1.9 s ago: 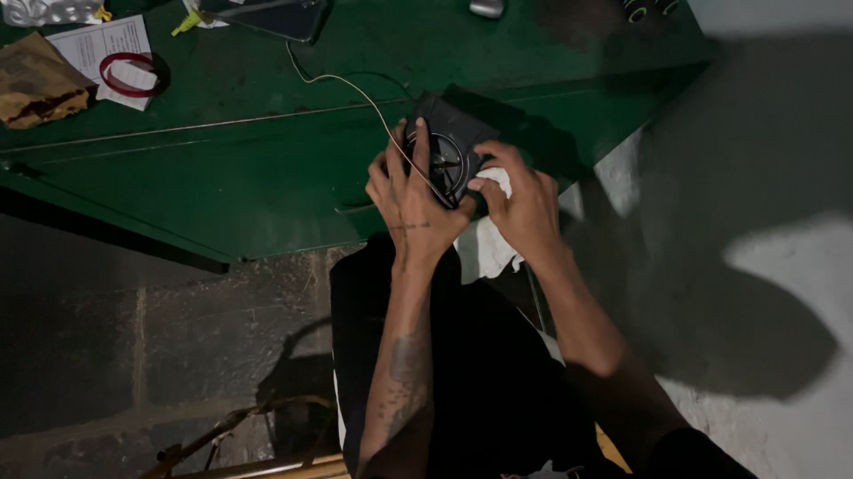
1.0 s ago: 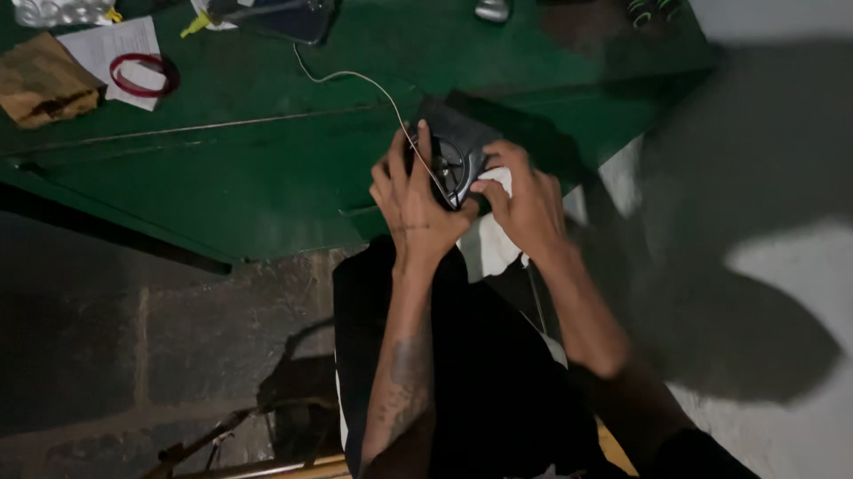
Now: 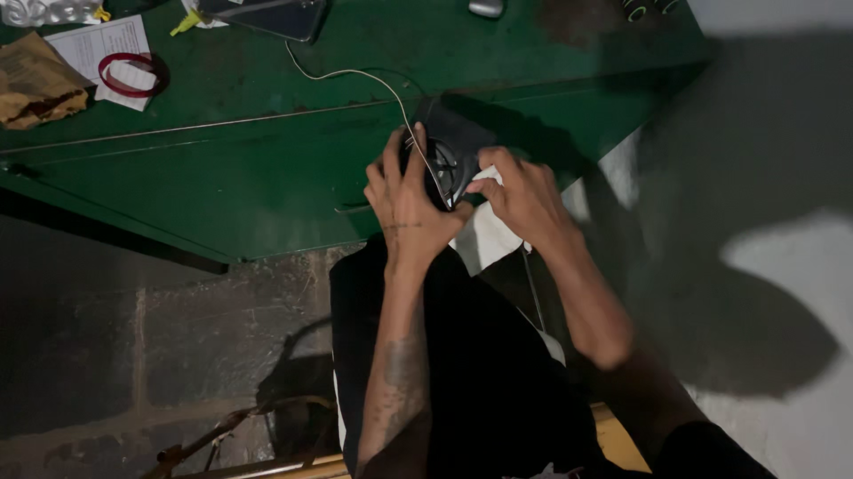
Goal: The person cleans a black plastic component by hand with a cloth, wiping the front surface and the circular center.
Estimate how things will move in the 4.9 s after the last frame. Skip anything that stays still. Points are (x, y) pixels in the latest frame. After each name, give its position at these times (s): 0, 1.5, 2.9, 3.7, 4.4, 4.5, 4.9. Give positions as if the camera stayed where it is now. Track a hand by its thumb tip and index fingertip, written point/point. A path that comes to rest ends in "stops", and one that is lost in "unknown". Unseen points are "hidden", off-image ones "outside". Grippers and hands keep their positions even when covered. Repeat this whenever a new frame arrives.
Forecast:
small black plastic speaker: (449, 157) (456, 151) (526, 187) (476, 208) (424, 200) (422, 201) (384, 180)
white cloth: (488, 229) (489, 228) (527, 288) (553, 144) (496, 210) (495, 216) (522, 185)
left hand: (461, 208)/(418, 123) (475, 200)/(406, 118) (385, 191)/(370, 142) (424, 202)/(450, 188) (367, 195)/(401, 175) (367, 193)/(400, 174) (356, 179)/(372, 168)
right hand: (477, 176)/(483, 155) (481, 175)/(521, 123) (585, 158)/(552, 117) (641, 41)/(618, 87) (492, 204)/(505, 179) (496, 192)/(516, 174) (546, 181)/(552, 179)

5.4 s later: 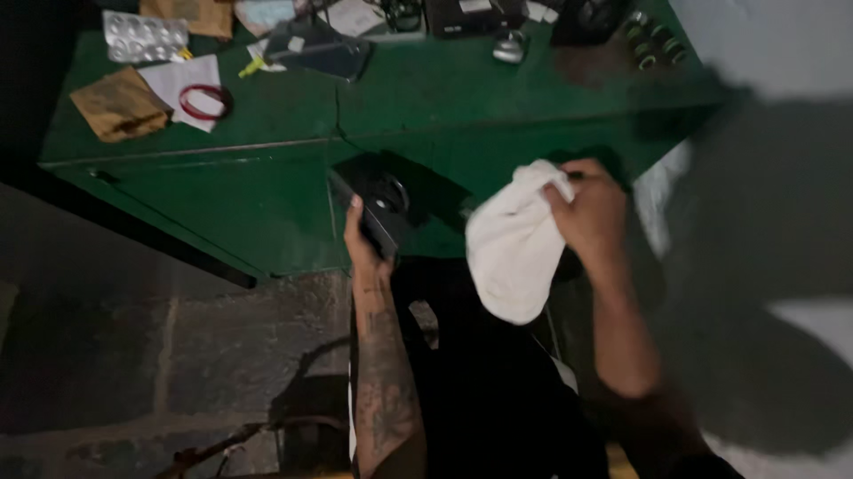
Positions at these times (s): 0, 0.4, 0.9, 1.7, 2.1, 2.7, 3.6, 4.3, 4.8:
small black plastic speaker: (377, 202) (380, 200) (370, 203) (360, 205) (370, 210) (381, 221) (411, 216) (421, 213) (425, 206)
white cloth: (517, 242) (578, 158) (527, 266) (605, 173) (453, 208) (444, 203) (455, 273) (465, 245) (461, 206)
left hand: (355, 197)/(370, 182) (358, 195)/(374, 179) (342, 204)/(358, 183) (328, 215)/(350, 190) (335, 212)/(357, 191) (353, 231)/(361, 196) (391, 230)/(395, 158) (404, 230)/(402, 162) (398, 211)/(410, 183)
right hand: (546, 190)/(559, 198) (692, 173)/(686, 163) (501, 209)/(524, 190) (597, 190)/(626, 167) (473, 248)/(471, 220) (462, 239)/(459, 228) (454, 243)/(445, 233) (469, 246)/(454, 232) (476, 230)/(458, 220)

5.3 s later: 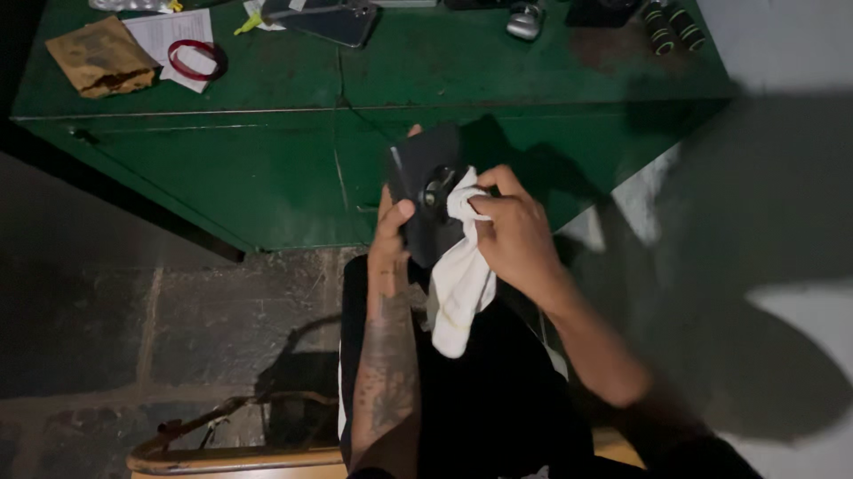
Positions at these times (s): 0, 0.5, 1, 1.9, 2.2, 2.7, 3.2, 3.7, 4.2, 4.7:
small black plastic speaker: (429, 193) (438, 190) (418, 188) (430, 184) (450, 177) (430, 172) (445, 177) (438, 173) (440, 172) (450, 162)
white cloth: (461, 266) (470, 259) (494, 256) (546, 211) (488, 255) (473, 246) (471, 266) (474, 253) (466, 285) (475, 266)
left hand: (407, 205)/(412, 140) (438, 223)/(428, 128) (396, 222)/(398, 153) (407, 222)/(401, 147) (425, 228)/(418, 140) (404, 217)/(404, 170) (433, 225)/(409, 179) (431, 219)/(398, 176) (425, 217)/(401, 172) (417, 203)/(432, 161)
right hand: (482, 217)/(469, 203) (487, 232)/(479, 220) (528, 202)/(513, 205) (542, 211)/(543, 194) (498, 223)/(508, 210) (496, 228)/(488, 211) (480, 236)/(473, 217) (488, 226)/(480, 207) (469, 231)/(460, 219) (484, 230)/(471, 215)

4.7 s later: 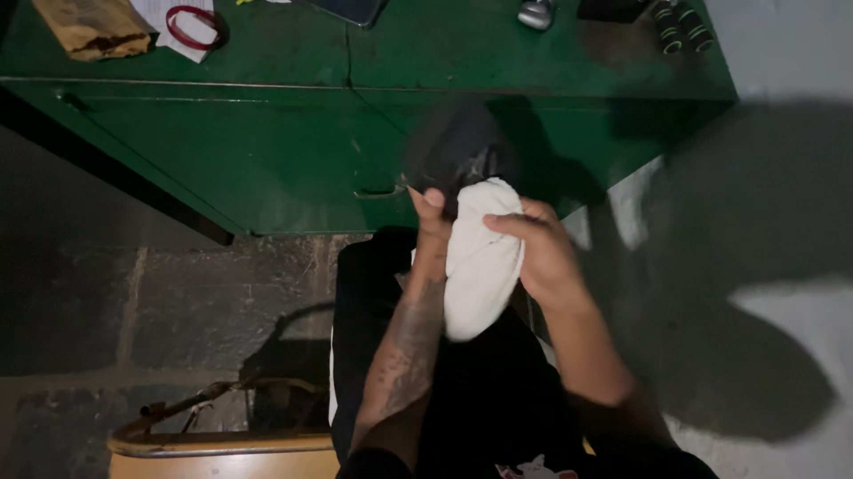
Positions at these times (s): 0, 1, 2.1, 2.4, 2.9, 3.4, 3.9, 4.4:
small black plastic speaker: (458, 150) (473, 202) (534, 136) (477, 154) (434, 157) (449, 154) (443, 154) (444, 147)
white cloth: (481, 255) (507, 130) (508, 207) (477, 237) (489, 197) (478, 260) (486, 233) (471, 266)
left hand: (424, 191)/(440, 149) (433, 146)/(453, 152) (487, 174)/(471, 165) (419, 165)/(452, 152) (390, 176)/(427, 144) (415, 189)/(435, 149) (412, 184)/(427, 140) (406, 182)/(431, 149)
right hand: (493, 220)/(479, 205) (533, 138)/(508, 127) (578, 171)/(583, 147) (499, 193)/(531, 161) (503, 195)/(504, 190) (471, 211)/(477, 202) (488, 199)/(486, 181) (469, 207)/(466, 200)

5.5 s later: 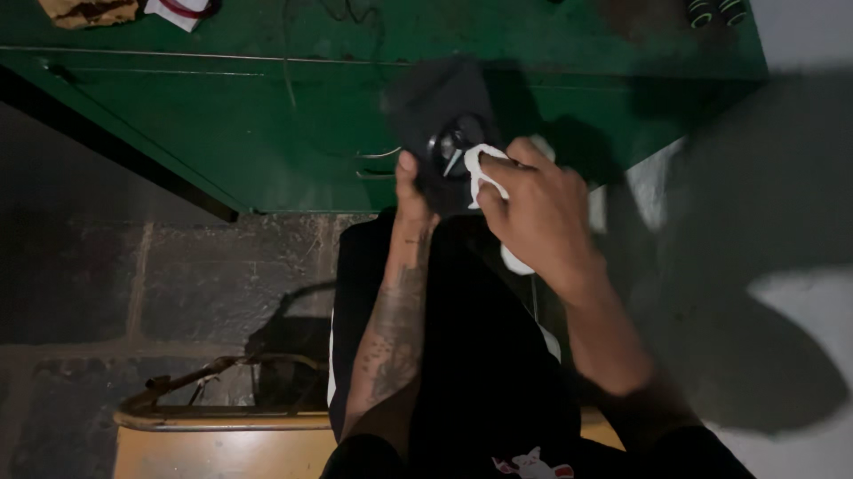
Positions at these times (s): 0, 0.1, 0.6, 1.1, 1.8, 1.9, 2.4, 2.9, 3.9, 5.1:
small black plastic speaker: (445, 134) (450, 138) (448, 132) (445, 127) (462, 127) (461, 130) (467, 138) (454, 136) (458, 141) (481, 137)
white cloth: (488, 186) (489, 233) (499, 262) (470, 244) (468, 259) (472, 266) (473, 199) (477, 272) (494, 201) (476, 224)
left hand: (399, 157)/(437, 127) (403, 158)/(442, 129) (393, 152)/(431, 122) (385, 139)/(428, 110) (420, 138)/(453, 123) (411, 134)/(449, 118) (420, 137)/(465, 128) (411, 142)/(449, 125) (405, 137)/(453, 120) (454, 148)/(467, 124)
right hand: (487, 190)/(483, 165) (477, 197)/(474, 174) (464, 233)/(464, 229) (468, 223)/(469, 202) (466, 225)/(462, 209) (469, 229)/(466, 213) (480, 182)/(479, 155) (483, 208)/(476, 181) (507, 172)/(497, 142) (490, 202)/(481, 166)

